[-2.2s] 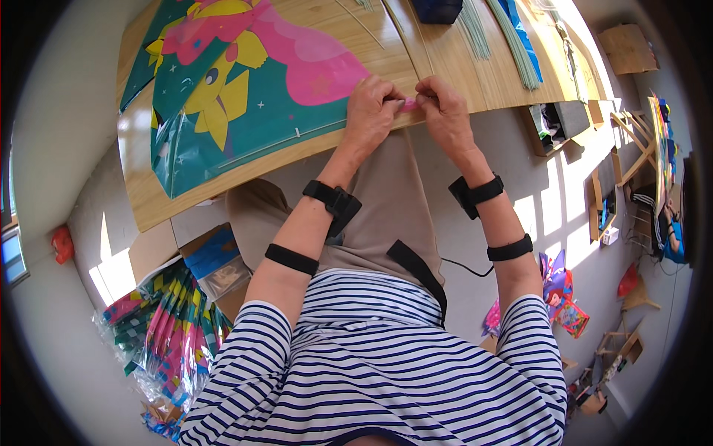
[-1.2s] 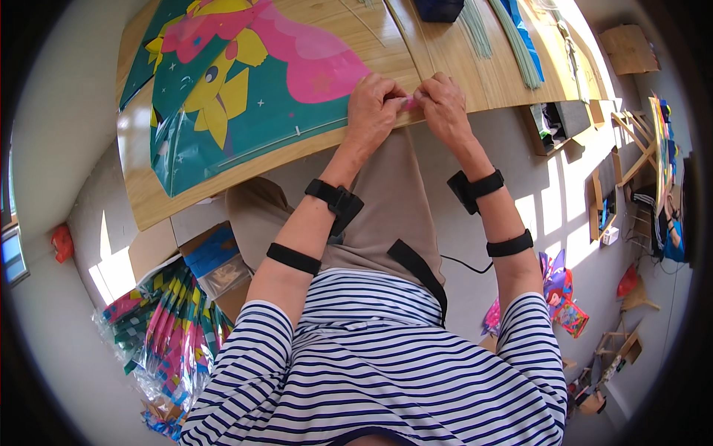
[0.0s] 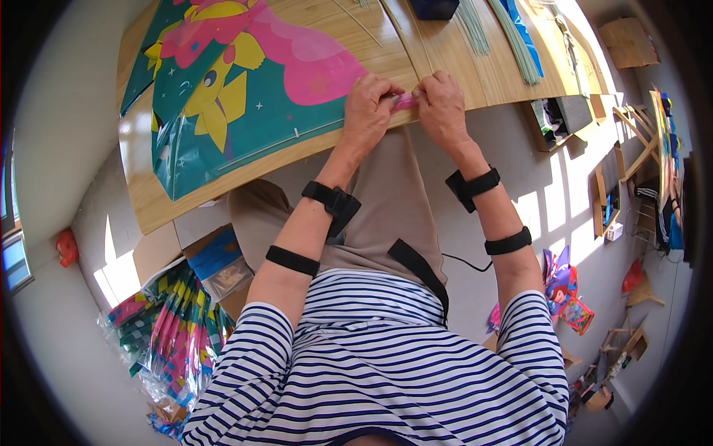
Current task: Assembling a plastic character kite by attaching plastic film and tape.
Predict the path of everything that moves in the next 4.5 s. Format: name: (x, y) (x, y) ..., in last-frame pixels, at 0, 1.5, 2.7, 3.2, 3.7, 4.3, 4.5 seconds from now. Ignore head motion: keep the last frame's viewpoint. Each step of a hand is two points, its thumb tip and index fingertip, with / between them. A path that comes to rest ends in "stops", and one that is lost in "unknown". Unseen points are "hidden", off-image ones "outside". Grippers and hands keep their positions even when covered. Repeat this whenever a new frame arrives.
left hand: (394, 98)/(398, 90) (395, 101)/(397, 94) (397, 101)/(398, 95) (391, 99)/(397, 92) (383, 93)/(391, 88) (402, 91)/(408, 77) (407, 95)/(413, 80)
right hand: (415, 92)/(420, 92) (420, 91)/(422, 88) (420, 96)/(420, 90) (417, 114)/(413, 104) (425, 107)/(421, 96) (428, 99)/(424, 93) (427, 98)/(423, 92)

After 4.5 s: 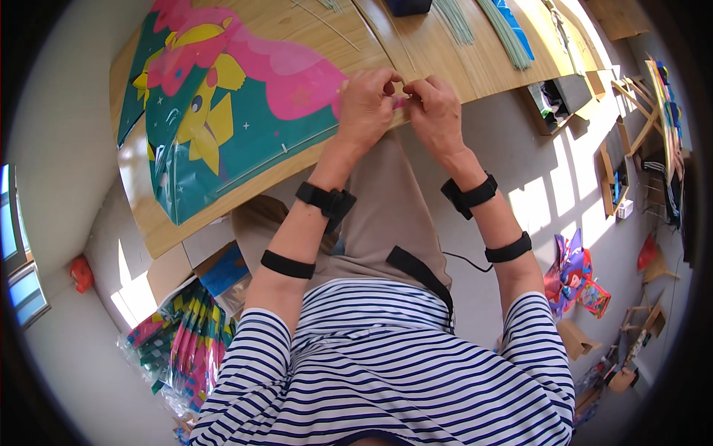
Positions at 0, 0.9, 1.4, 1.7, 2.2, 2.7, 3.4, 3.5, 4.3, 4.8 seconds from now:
left hand: (392, 97)/(396, 81) (385, 100)/(391, 88) (384, 99)/(389, 92) (388, 99)/(391, 92) (388, 100)/(389, 94) (387, 100)/(389, 95) (384, 100)/(389, 92) (382, 98)/(387, 90) (361, 107)/(356, 107) (361, 107)/(356, 105)

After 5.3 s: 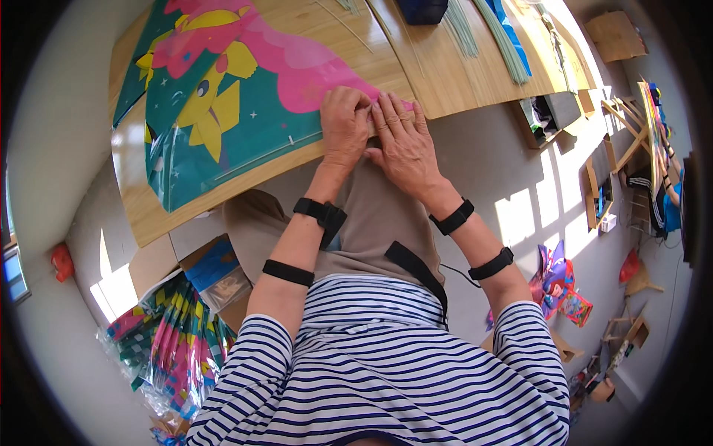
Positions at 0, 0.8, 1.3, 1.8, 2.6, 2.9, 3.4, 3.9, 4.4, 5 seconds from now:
teal and pink Pikachu kite film: (239, 93) (223, 108) (225, 111) (225, 105) (233, 98) (234, 96) (233, 97) (231, 100) stops
thin pale kite spar: (314, 134) (306, 137) (298, 141) (295, 141) (305, 136) (307, 136) (306, 136) (296, 140) (302, 137) (303, 143)
left hand: (365, 105)/(364, 104) (306, 178)/(294, 147) (276, 198)/(253, 162) (249, 208)/(217, 175) (294, 198)/(281, 153) (294, 196)/(280, 152) (301, 188)/(283, 145) (302, 188)/(285, 145) (301, 189)/(284, 146) (284, 185)/(270, 160)
right hand: (369, 151)/(377, 105) (327, 174)/(321, 126) (323, 182)/(311, 131) (309, 190)/(301, 135) (381, 152)/(394, 102) (341, 176)/(346, 123) (323, 165)/(319, 122) (302, 132)/(302, 131) (367, 110)/(365, 106) (382, 128)/(381, 108)

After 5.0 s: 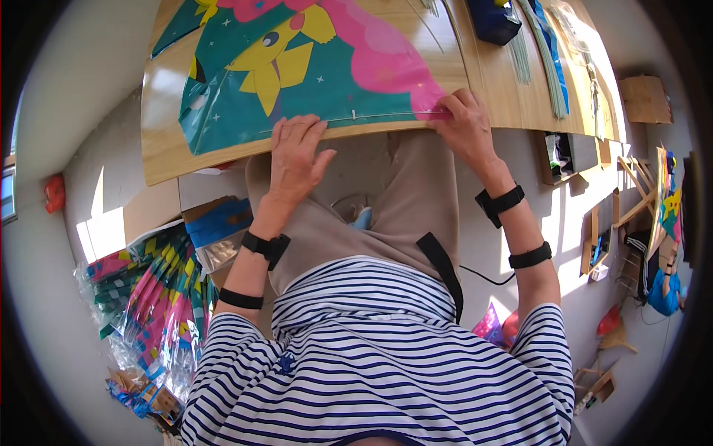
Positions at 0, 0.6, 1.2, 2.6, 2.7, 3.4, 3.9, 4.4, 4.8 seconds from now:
left hand: (330, 152)/(324, 124) (357, 134)/(353, 119) (365, 125)/(359, 116) (315, 164)/(309, 116) (316, 164)/(309, 116) (313, 166)/(308, 120) stops
right hand: (436, 123)/(440, 105) (424, 124)/(427, 111) (424, 116)/(428, 110) (439, 133)/(460, 92) (450, 125)/(471, 91) (459, 105)/(461, 101) (488, 78)/(490, 77) (505, 12)/(506, 17) (516, 15)/(513, 19)

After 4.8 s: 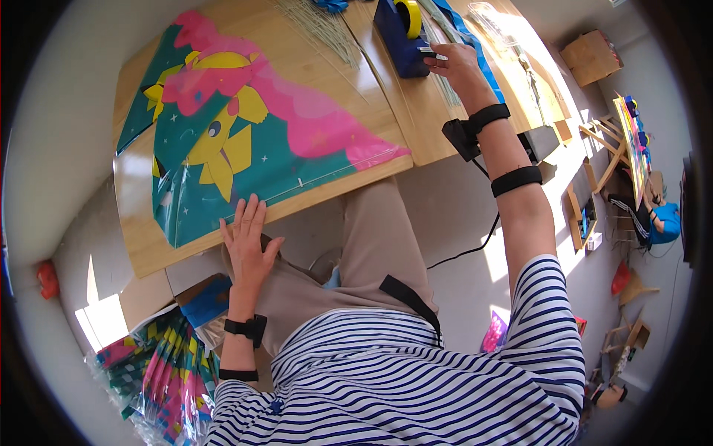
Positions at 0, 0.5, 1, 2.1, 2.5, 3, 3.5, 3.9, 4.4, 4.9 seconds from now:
piece of clear tape: (428, 54) (433, 75) (426, 65) (294, 181) (295, 181) (297, 182) stops
right hand: (433, 41)/(432, 45) (442, 71)/(438, 81) (426, 63)/(426, 67) (316, 165)/(317, 164) (315, 167)/(316, 165) (314, 164)/(315, 161) (313, 169)/(317, 159) (312, 163)/(314, 158) (310, 136)/(315, 136) (423, 38)/(426, 43)

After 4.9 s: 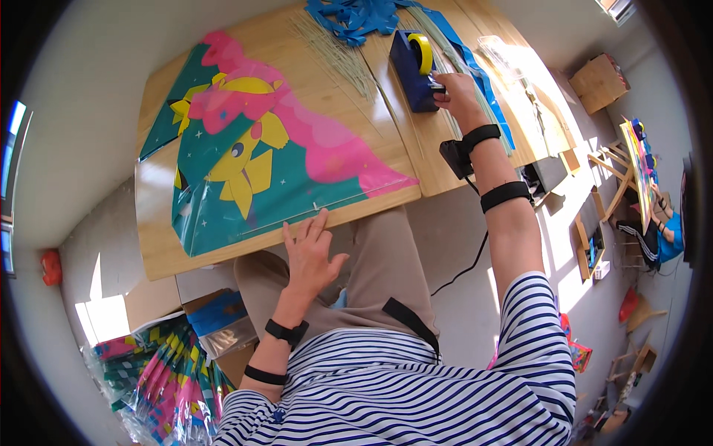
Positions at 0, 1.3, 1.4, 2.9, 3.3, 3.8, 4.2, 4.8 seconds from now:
piece of clear tape: (435, 85) (442, 108) (438, 108) (312, 207) (315, 205) (319, 208) (315, 211) hidden
left hand: (343, 258)/(330, 241) (344, 265)/(333, 245) (344, 264)/(333, 244) (335, 256)/(323, 234) (335, 256)/(323, 233) (336, 256)/(323, 234) (328, 258)/(319, 235) (301, 235)/(299, 222)
right hand: (433, 73)/(436, 78) (433, 105)/(432, 108) (430, 107)/(430, 110) (318, 199)/(318, 198) (311, 184)/(311, 174) (320, 196)/(319, 191) (328, 212)/(323, 200) (344, 208)/(340, 206)

